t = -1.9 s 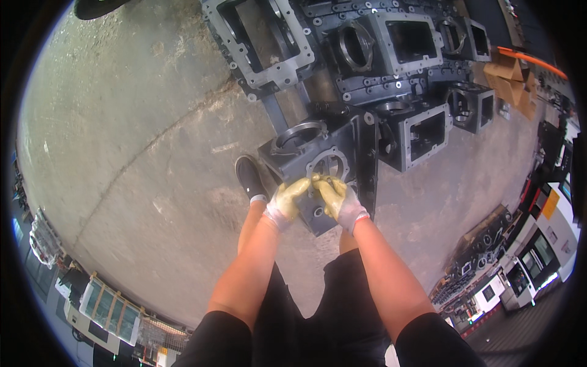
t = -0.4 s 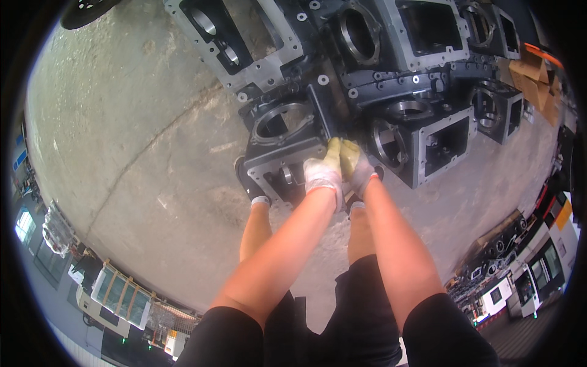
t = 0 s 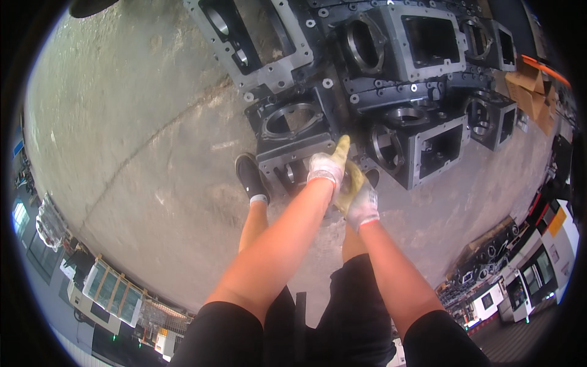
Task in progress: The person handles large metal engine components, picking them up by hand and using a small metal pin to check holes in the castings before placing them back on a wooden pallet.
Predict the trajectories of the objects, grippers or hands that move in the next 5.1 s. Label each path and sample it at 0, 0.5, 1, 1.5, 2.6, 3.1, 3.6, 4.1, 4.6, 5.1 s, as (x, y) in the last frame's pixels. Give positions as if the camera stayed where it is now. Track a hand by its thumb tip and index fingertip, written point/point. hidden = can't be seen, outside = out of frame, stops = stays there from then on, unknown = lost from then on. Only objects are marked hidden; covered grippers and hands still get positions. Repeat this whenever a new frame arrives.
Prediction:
dark gray metal gearbox casting: (298, 151) (300, 158) (309, 151) (309, 152) (324, 183) stops
small metal pin: hidden hidden hidden hidden hidden (360, 330) (386, 315) (416, 311) (460, 292) (552, 241)
left hand: (347, 136)/(326, 160) (286, 192)/(264, 178) (301, 181)/(290, 170) (299, 179)/(286, 167) (197, 299)/(204, 298) (219, 295)/(212, 290) (396, 336)/(381, 322) (357, 293)/(343, 288) (537, 233)/(529, 223) (564, 251)/(565, 241)
right hand: (330, 181)/(343, 162) (335, 175)/(345, 166) (345, 173)/(353, 162) (340, 176)/(349, 166) (398, 316)/(399, 310) (363, 325)/(362, 324) (391, 312)/(388, 311) (417, 309)/(417, 307) (460, 294)/(460, 291) (550, 244)/(550, 239)

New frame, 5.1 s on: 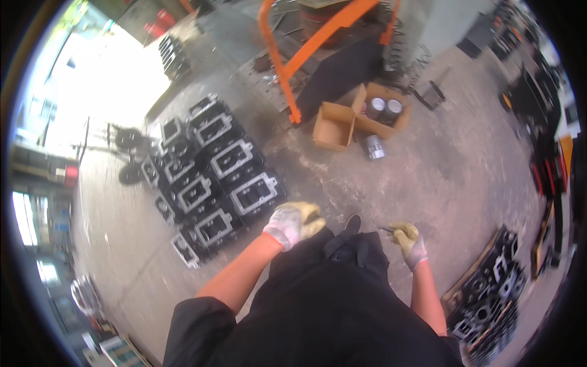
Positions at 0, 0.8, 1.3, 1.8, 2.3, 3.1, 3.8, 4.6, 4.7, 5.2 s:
small metal pin: (385, 228) (297, 75) outside outside outside hidden hidden hidden hidden hidden
left hand: (321, 223)/(314, 213) (286, 84)/(287, 83) (268, 8)/(266, 10) outside/(304, 1) (248, 7)/(245, 13) (324, 300)/(327, 304) (393, 331)/(394, 330) outside outside outside
right hand: (397, 234)/(392, 227) (329, 75)/(325, 78) (366, 118)/(366, 121) (371, 166)/(371, 169) (392, 164)/(393, 170) (394, 120)/(396, 120) (317, 212)/(316, 199) (297, 280)/(299, 268) (289, 296)/(292, 284) outside/(253, 365)

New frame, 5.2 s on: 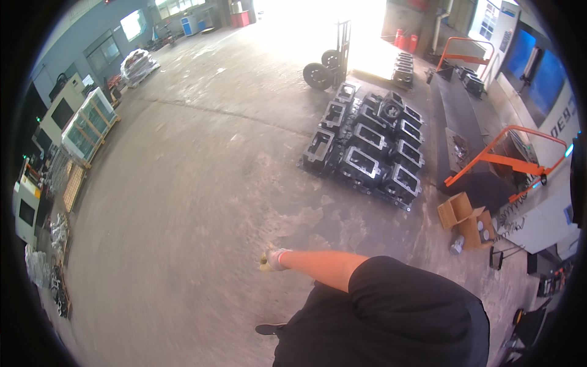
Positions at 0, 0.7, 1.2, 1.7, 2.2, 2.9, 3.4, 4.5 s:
left hand: (232, 359)/(235, 361) (154, 338)/(159, 341) (136, 314)/(141, 319) (116, 283)/(120, 287) (111, 288)/(115, 292) (149, 350)/(157, 355) (148, 329)/(156, 331) (130, 357)/(134, 357)
right hand: (264, 270)/(266, 265) (292, 308)/(305, 306) (159, 225)/(166, 223) (190, 263)/(198, 263) (171, 270)/(183, 269) (111, 222)/(113, 221) (93, 271)/(95, 269) (80, 298)/(82, 297)

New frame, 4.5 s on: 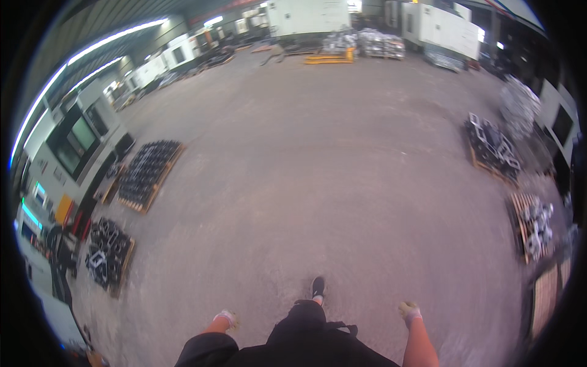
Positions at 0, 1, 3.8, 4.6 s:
left hand: (241, 323)/(238, 325) (338, 185)/(332, 189) (436, 87)/(435, 88) (446, 79)/(444, 80)
right hand: (402, 306)/(403, 306) (434, 226)/(438, 229) (471, 100)/(472, 103) (476, 83)/(477, 85)

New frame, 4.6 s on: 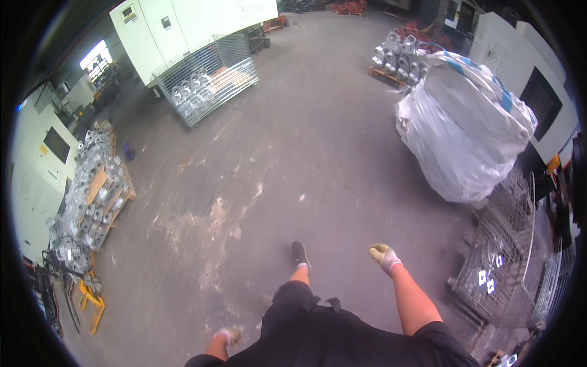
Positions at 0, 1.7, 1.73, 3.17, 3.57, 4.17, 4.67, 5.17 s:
left hand: (241, 332)/(240, 339) (306, 44)/(306, 46) (306, 44)/(307, 46) (310, 32)/(307, 34) (311, 29)/(310, 31) (307, 15)/(306, 16) (305, 20)/(304, 22) (298, 6)/(298, 7)
right hand: (371, 254)/(371, 252) (374, 91)/(374, 94) (374, 90)/(374, 92) (348, 24)/(349, 26) (349, 27)/(350, 29) (342, 22)/(343, 24) (330, 14)/(331, 15) (329, 16)/(329, 17)

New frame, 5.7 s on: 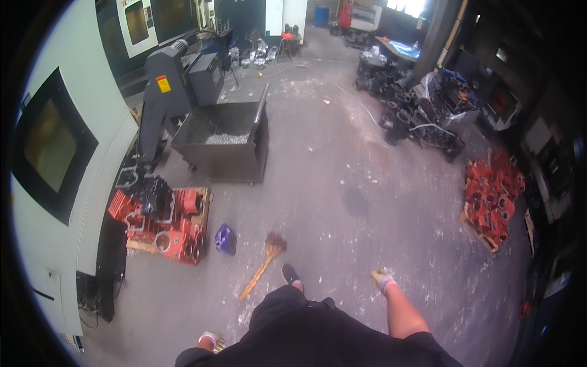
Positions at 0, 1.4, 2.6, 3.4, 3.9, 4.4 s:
short straw broom: (263, 264) (263, 264) (248, 256) (241, 183) stops
left hand: (222, 336)/(223, 341) (290, 273)/(296, 279) (250, 247)/(246, 255) (258, 214)/(247, 221) (260, 103)/(258, 111) (259, 27)/(258, 27)
right hand: (372, 274)/(373, 275) (310, 182)/(310, 184) (342, 185)/(344, 186) (347, 173)/(349, 176) (336, 124)/(338, 128) (334, 46)/(333, 48)

